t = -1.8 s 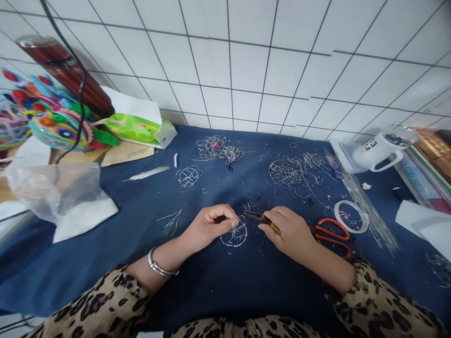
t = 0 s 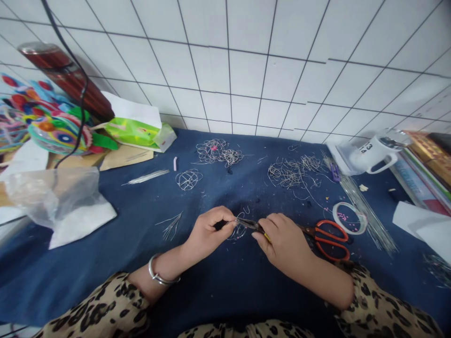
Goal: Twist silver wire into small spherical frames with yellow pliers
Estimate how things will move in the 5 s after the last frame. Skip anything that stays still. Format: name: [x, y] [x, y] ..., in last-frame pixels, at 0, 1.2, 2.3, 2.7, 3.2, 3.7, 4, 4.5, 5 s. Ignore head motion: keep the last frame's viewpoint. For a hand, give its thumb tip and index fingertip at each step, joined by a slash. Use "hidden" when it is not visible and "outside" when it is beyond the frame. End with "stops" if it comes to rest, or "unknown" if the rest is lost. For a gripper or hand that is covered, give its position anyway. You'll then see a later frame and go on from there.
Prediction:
silver wire spherical frame: [237, 230] [235, 234] [232, 240] [235, 238] stops
right hand: [257, 234]/[260, 229] [255, 234]/[259, 226] [261, 231]/[261, 221] [256, 235]/[259, 232] [255, 236]/[258, 235] [256, 237]/[261, 239] [255, 236]/[260, 236] stops

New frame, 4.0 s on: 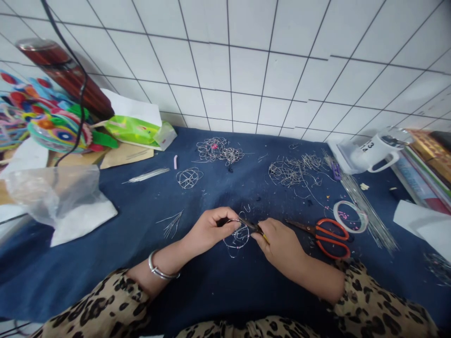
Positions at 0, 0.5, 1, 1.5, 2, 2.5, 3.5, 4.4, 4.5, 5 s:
right hand: [255, 234]/[260, 234] [256, 233]/[260, 232] [256, 233]/[260, 233] [259, 235]/[262, 232] [259, 234]/[263, 228] [261, 232]/[263, 225] [256, 234]/[261, 232] [257, 233]/[262, 235] [256, 233]/[260, 233] [256, 231]/[260, 230]

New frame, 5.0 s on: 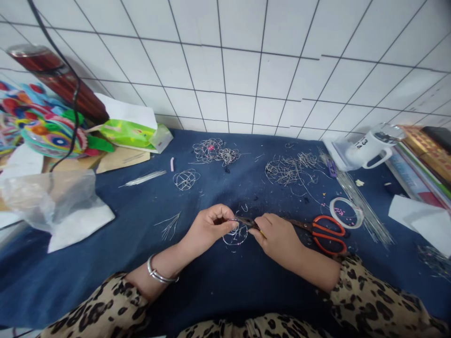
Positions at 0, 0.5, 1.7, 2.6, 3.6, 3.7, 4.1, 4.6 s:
silver wire spherical frame: [235, 233] [237, 229] [237, 231] [234, 235] [230, 242] [229, 243] stops
left hand: [237, 223]/[233, 221] [236, 222]/[236, 219] [234, 223]/[234, 223] [235, 222]/[237, 224] [232, 226]/[235, 232] [231, 227]/[235, 232] [233, 229]/[235, 234] [234, 229]/[234, 236]
right hand: [253, 229]/[257, 229] [253, 228]/[257, 230] [252, 232]/[257, 233] [253, 231]/[257, 232] [254, 232]/[259, 227] [256, 230]/[259, 226] [263, 226]/[257, 221] [260, 228]/[259, 226]

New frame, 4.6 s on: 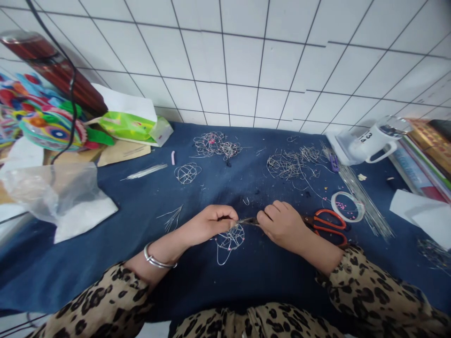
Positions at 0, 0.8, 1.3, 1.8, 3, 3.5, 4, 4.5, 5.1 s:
silver wire spherical frame: [230, 238] [234, 232] [232, 236] [231, 238] [236, 233] [237, 229] [238, 230] [239, 227] [239, 226]
left hand: [236, 222]/[236, 228] [236, 217]/[235, 223] [236, 220]/[235, 227] [237, 223]/[235, 229] [235, 218]/[235, 223] [234, 221]/[240, 219] stops
right hand: [262, 221]/[261, 219] [256, 228]/[260, 227] [258, 227]/[260, 221] [260, 223]/[262, 218] [257, 229]/[262, 227] [259, 230]/[270, 236] [259, 231]/[271, 237] [260, 228]/[268, 235] [258, 229]/[263, 227]

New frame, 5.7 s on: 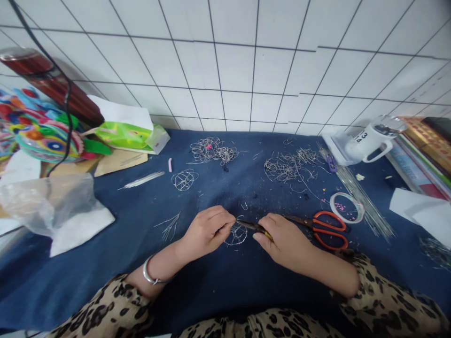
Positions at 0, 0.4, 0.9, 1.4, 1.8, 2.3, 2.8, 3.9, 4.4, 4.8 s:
yellow-handled pliers: [257, 227] [262, 220] [261, 222] [257, 221] [256, 220] [255, 221] [255, 220] [261, 230] [267, 224] [260, 227]
right hand: [258, 235]/[262, 233] [263, 228]/[266, 226] [263, 230]/[263, 225] [260, 229]/[264, 225] [264, 227]/[262, 218] [270, 224]/[260, 217] [260, 225]/[261, 218] [259, 237]/[263, 237] [267, 232]/[266, 227] [261, 231]/[262, 232]

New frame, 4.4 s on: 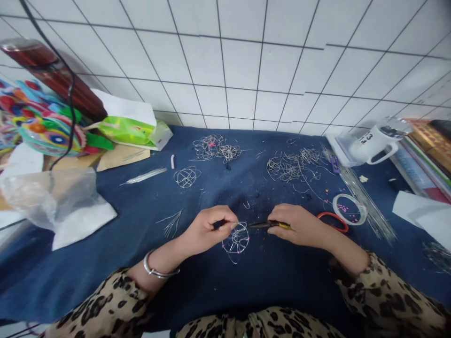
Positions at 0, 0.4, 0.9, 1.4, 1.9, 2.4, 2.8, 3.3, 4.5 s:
yellow-handled pliers: [270, 223] [263, 226] [256, 227] [257, 230] stops
silver wire spherical frame: [236, 238] [237, 229] [236, 226] [239, 229] [239, 229] [239, 230] stops
right hand: [270, 232]/[269, 227] [264, 231]/[265, 232] [260, 234]/[263, 231] [260, 237]/[263, 235] [261, 238]/[265, 236] [260, 239]/[262, 233] [258, 239]/[262, 231] [256, 241]/[261, 233] [255, 240]/[262, 240]

